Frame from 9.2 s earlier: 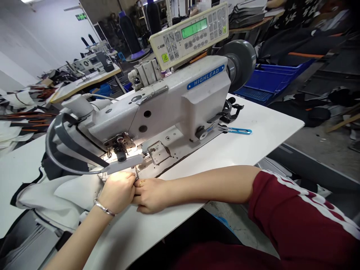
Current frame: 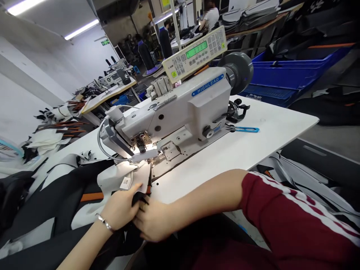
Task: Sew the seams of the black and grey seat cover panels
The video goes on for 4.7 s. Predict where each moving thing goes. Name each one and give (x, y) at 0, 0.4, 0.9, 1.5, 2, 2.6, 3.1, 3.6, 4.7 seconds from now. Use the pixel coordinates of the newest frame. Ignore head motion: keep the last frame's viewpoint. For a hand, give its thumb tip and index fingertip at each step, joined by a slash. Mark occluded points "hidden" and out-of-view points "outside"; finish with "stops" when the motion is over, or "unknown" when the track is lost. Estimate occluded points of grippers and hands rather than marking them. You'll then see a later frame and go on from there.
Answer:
black and grey seat cover panels: (76, 202) (82, 203) (93, 203) (99, 195) (101, 194) (100, 188) (93, 187) (88, 199) (98, 190)
left hand: (136, 200)/(142, 185) (130, 194)/(146, 185) (139, 187)/(151, 179) (141, 177)/(151, 170) (146, 171)/(152, 171) (146, 168)/(149, 169) (132, 176)/(137, 176) (144, 184)/(151, 176) (146, 172)/(150, 171)

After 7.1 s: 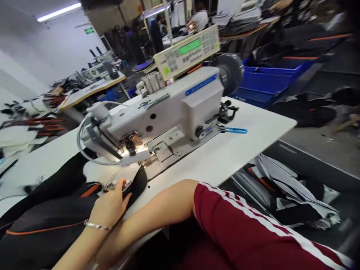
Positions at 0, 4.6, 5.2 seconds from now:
left hand: (125, 194)/(123, 184) (119, 188)/(137, 171) (122, 188)/(139, 171)

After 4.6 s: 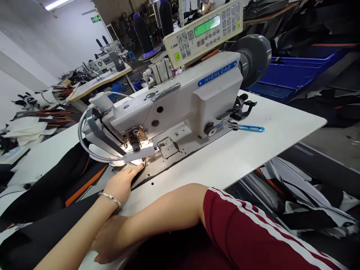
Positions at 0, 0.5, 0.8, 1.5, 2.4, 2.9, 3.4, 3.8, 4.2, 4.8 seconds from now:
black and grey seat cover panels: (65, 199) (67, 201) (71, 198) (82, 204) (78, 227) (78, 249) (76, 264) (85, 249) (87, 229) (103, 259)
left hand: (123, 182)/(141, 166) (126, 182)/(143, 166) (129, 180)/(145, 164) (135, 175)/(144, 165) (134, 180)/(144, 171) (135, 186)/(142, 171) (135, 186)/(145, 171) (136, 183)/(145, 173) (137, 177)/(145, 168) (107, 208)/(111, 203)

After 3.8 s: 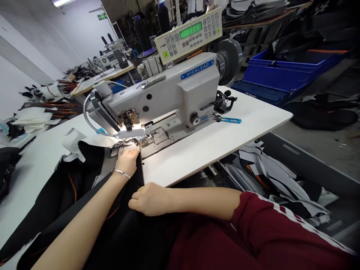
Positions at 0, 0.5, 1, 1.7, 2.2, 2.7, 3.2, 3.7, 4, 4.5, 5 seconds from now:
black and grey seat cover panels: (84, 202) (87, 189) (98, 206) (99, 229) (96, 218) (97, 196) (99, 189) (100, 186) (101, 185) (94, 197) (100, 202)
left hand: (129, 162)/(138, 156) (130, 157)/(138, 151) (104, 175)/(107, 173) (114, 198)/(116, 192) (127, 197)/(136, 198) (123, 185)/(140, 171) (127, 173)/(139, 164) (129, 165)/(137, 159) (131, 159)/(137, 158) (119, 161)/(119, 156) (131, 179)/(131, 175)
right hand: (138, 204)/(138, 207) (138, 202)/(138, 204) (103, 215)/(103, 220) (149, 217)/(148, 220) (148, 214)/(150, 219) (146, 199)/(148, 204) (144, 189)/(145, 193) (141, 181)/(142, 183) (141, 174)/(142, 178) unknown

